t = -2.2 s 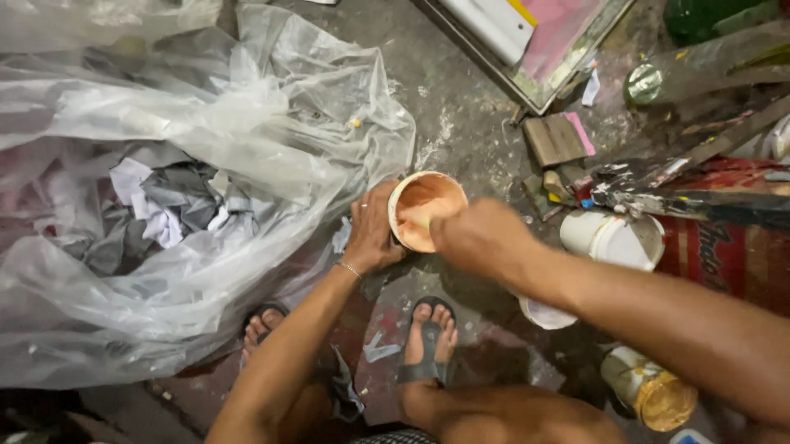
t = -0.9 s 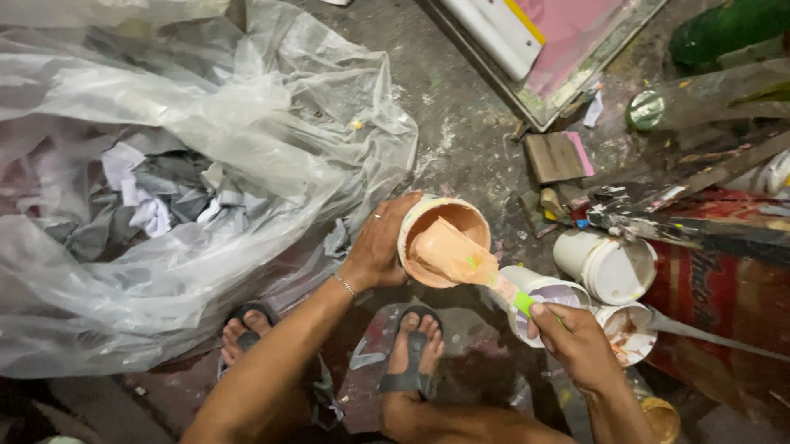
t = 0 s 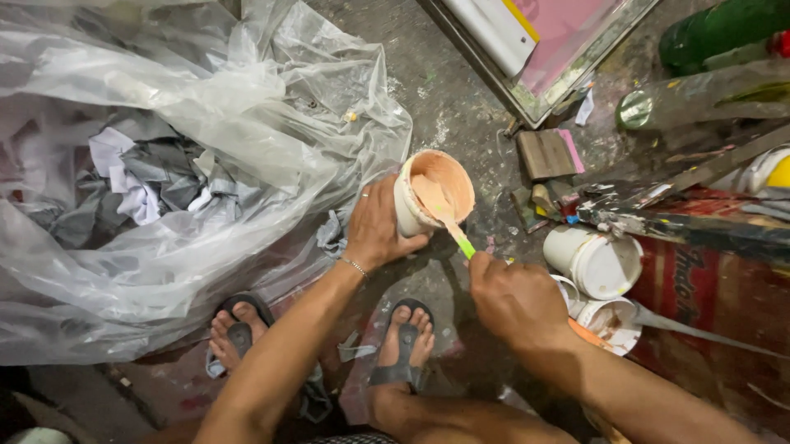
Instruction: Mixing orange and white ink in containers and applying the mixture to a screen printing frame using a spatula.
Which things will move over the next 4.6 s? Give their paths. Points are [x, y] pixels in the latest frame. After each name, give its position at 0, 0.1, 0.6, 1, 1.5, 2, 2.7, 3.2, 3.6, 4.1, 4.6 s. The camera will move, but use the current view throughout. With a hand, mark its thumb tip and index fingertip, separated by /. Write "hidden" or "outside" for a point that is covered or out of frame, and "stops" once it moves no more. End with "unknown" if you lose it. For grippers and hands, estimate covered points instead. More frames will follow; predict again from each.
white tub of peach ink: [433, 192] [435, 201] [438, 197] [437, 197] [437, 201] [443, 200] [437, 192] [440, 192] [441, 194] [435, 210] [434, 244]
green spatula: [452, 227] [452, 238] [478, 256] [496, 259] [477, 230] [492, 262] [484, 221] [480, 247] [506, 279] [454, 201] [488, 252]
left hand: [424, 240]/[398, 178] [426, 246]/[402, 181] [431, 243]/[404, 186] [432, 243]/[401, 187] [430, 250]/[400, 188] [436, 250]/[404, 188] [437, 242]/[398, 185] [442, 243]/[400, 185] [439, 245]/[401, 187] [406, 254]/[408, 184] [398, 260]/[415, 205]
right hand: [492, 280]/[491, 280] [500, 290]/[498, 291] [544, 312]/[539, 313] [586, 322]/[575, 323] [511, 273]/[512, 300] [524, 305]/[532, 344] [511, 261]/[532, 274] [532, 313]/[534, 316] [585, 341]/[588, 348] [516, 198]/[513, 196] [523, 275]/[544, 286]

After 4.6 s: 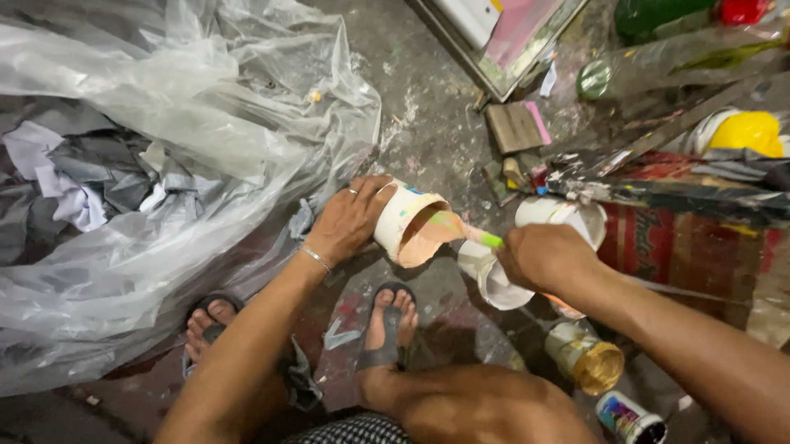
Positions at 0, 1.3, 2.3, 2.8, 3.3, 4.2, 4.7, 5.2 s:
white tub of peach ink: [412, 227] [405, 212] [405, 217] [467, 155] outside outside outside outside
green spatula: [467, 231] [430, 234] [422, 244] [517, 157] outside hidden outside outside
left hand: [377, 246]/[391, 188] [384, 243]/[377, 180] [383, 243]/[381, 178] [418, 192]/[447, 101] outside outside outside outside
right hand: [502, 251]/[521, 259] [460, 257]/[467, 258] [453, 260]/[471, 267] [573, 167]/[568, 180] outside outside outside outside

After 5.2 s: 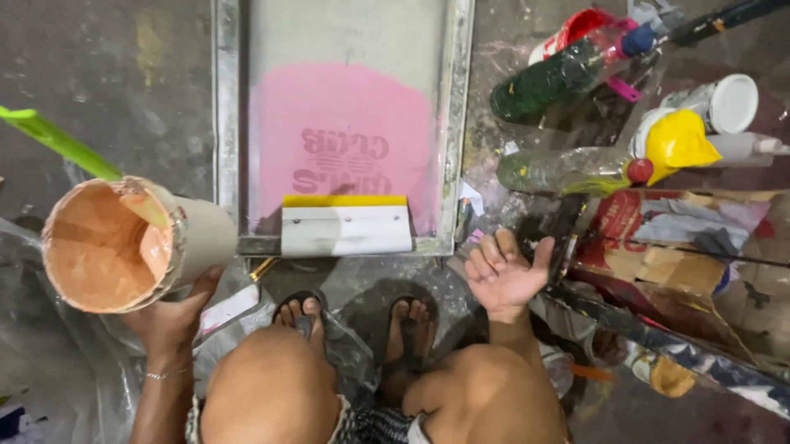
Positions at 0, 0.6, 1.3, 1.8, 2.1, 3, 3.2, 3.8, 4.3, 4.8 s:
white tub of peach ink: [133, 243] [119, 214] [128, 230] stops
green spatula: [86, 163] [94, 157] [105, 188] stops
metal screen printing frame with pink stencil: [342, 105] [345, 111] [340, 115] [343, 119] [334, 148] [339, 151] stops
metal squeegee with yellow blade: [346, 226] [346, 226] [346, 226] [347, 230] [336, 272] [401, 311] stops
small white cloth scrap: [472, 199] [472, 199] [472, 199] [472, 199] [472, 199] [475, 189] [488, 218] [558, 237] [564, 240] [549, 244]
small wooden squeegee with orange edge: hidden [462, 219] [507, 222] [512, 209] stops
left hand: [212, 267]/[137, 248] [182, 227]/[120, 222] [207, 259]/[193, 256] [217, 252]/[210, 248] [202, 294]/[196, 290] [437, 229]/[438, 218] [515, 225]/[508, 238] [593, 248]/[606, 232] [605, 249]/[600, 243] [582, 246]/[583, 252]
right hand: [550, 240]/[511, 261] [446, 252]/[445, 239] [509, 236]/[505, 241] [447, 250]/[454, 237] [449, 294]/[450, 280] [491, 211]/[494, 210] [508, 235]/[514, 225] [704, 304]/[656, 288] [699, 321]/[647, 288] [623, 326]/[603, 288]

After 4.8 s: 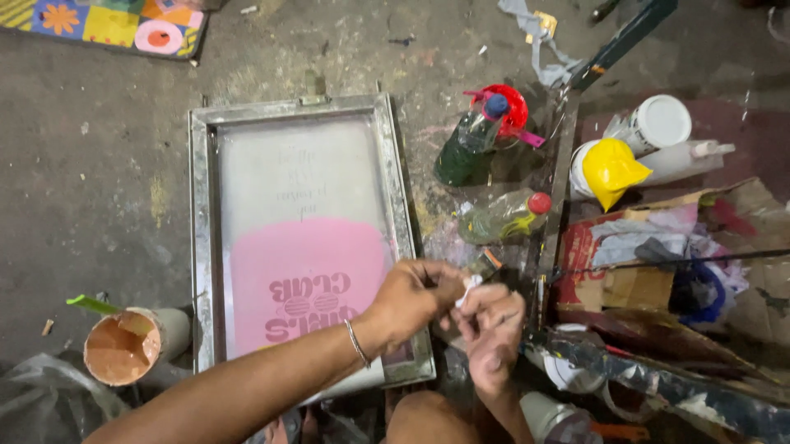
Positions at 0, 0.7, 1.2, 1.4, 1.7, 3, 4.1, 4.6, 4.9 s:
small white cloth scrap: [468, 290] [458, 276] [453, 269] [454, 254] [464, 259] [465, 268] [458, 284] stops
left hand: [470, 285]/[473, 290] [473, 291]/[473, 290] [464, 285]/[459, 289] [457, 268]/[451, 269] [462, 279]/[478, 251] [476, 273]/[478, 281] [264, 377]/[268, 373] [180, 358]/[118, 367] [177, 344]/[107, 354]
right hand: [494, 352]/[493, 320] [498, 333]/[494, 304] [489, 328]/[483, 300] [541, 327]/[499, 292] [583, 308]/[527, 305] [535, 314]/[438, 264] [368, 296]/[362, 272] [271, 335]/[249, 311] [228, 342]/[215, 330]

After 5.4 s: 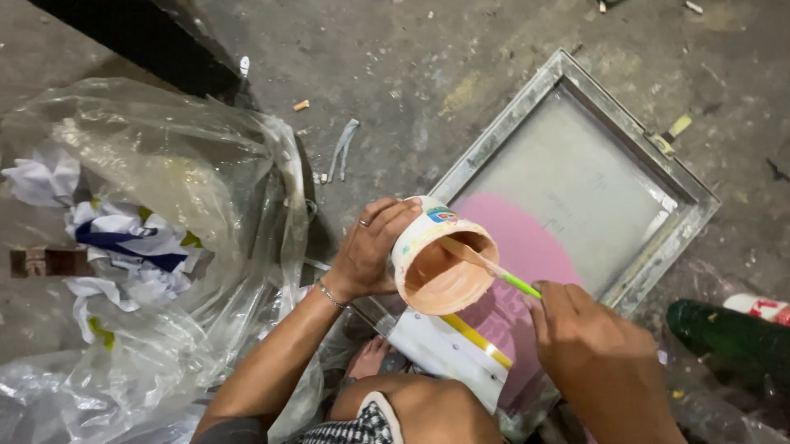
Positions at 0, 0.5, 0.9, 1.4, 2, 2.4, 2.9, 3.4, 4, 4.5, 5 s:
white tub of peach ink: [442, 257] [471, 273] [489, 250] [487, 238] [519, 217] [504, 226] [467, 243] [442, 232] [452, 231] [454, 231] [464, 232]
green spatula: [491, 268] [512, 298] [502, 300] [503, 293] [599, 298] [565, 285] [580, 311] [539, 302] [522, 265] [570, 329] [509, 271]
left hand: [425, 276]/[416, 211] [451, 291]/[453, 222] [461, 264]/[459, 207] [464, 265]/[446, 196] [496, 249]/[494, 180] [478, 259]/[476, 191] [453, 285]/[442, 220] [432, 217]/[449, 228] [451, 218]/[456, 224] [459, 222]/[457, 219] [474, 239]/[464, 217]
right hand: [539, 296]/[547, 303] [549, 327]/[568, 348] [516, 319]/[497, 343] [511, 321]/[497, 338] [615, 333]/[595, 348] [577, 319]/[582, 321] [574, 351]/[585, 357] [511, 321]/[491, 328] [490, 306]/[481, 315] [549, 359]/[537, 377] [478, 290]/[461, 306]

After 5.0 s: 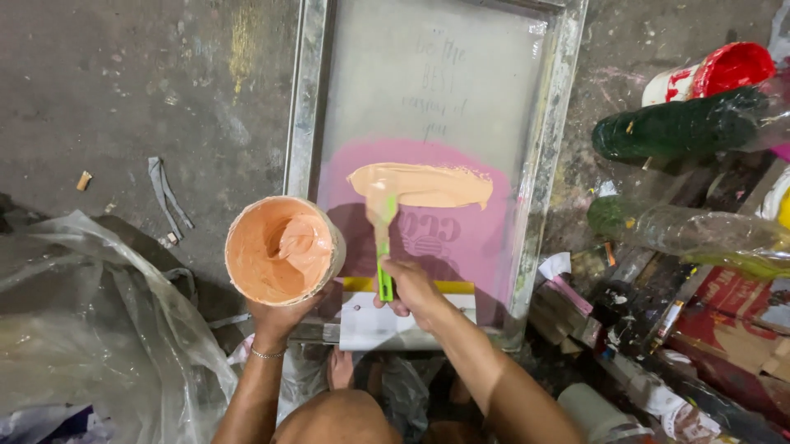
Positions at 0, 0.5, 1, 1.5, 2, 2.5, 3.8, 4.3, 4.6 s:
white tub of peach ink: [284, 250] [282, 255] [275, 255] [304, 241] [398, 236] [395, 255] [345, 186] [352, 198] [323, 205]
green spatula: [384, 237] [484, 239] [392, 243] [499, 233] [489, 276] [445, 290] [481, 222] [479, 216] [496, 227]
left hand: [307, 244]/[302, 211] [315, 266]/[289, 216] [345, 283]/[298, 218] [357, 279]/[296, 208] [390, 274]/[360, 190] [376, 281]/[359, 210] [345, 232]/[297, 167] [356, 244]/[306, 177] [344, 257]/[283, 195]
right hand: [387, 256]/[380, 282] [504, 274]/[509, 298] [395, 264]/[380, 285] [539, 271]/[541, 295] [564, 322]/[566, 317] [477, 309]/[495, 332] [512, 253]/[517, 268] [501, 246]/[524, 251] [504, 269]/[509, 286]

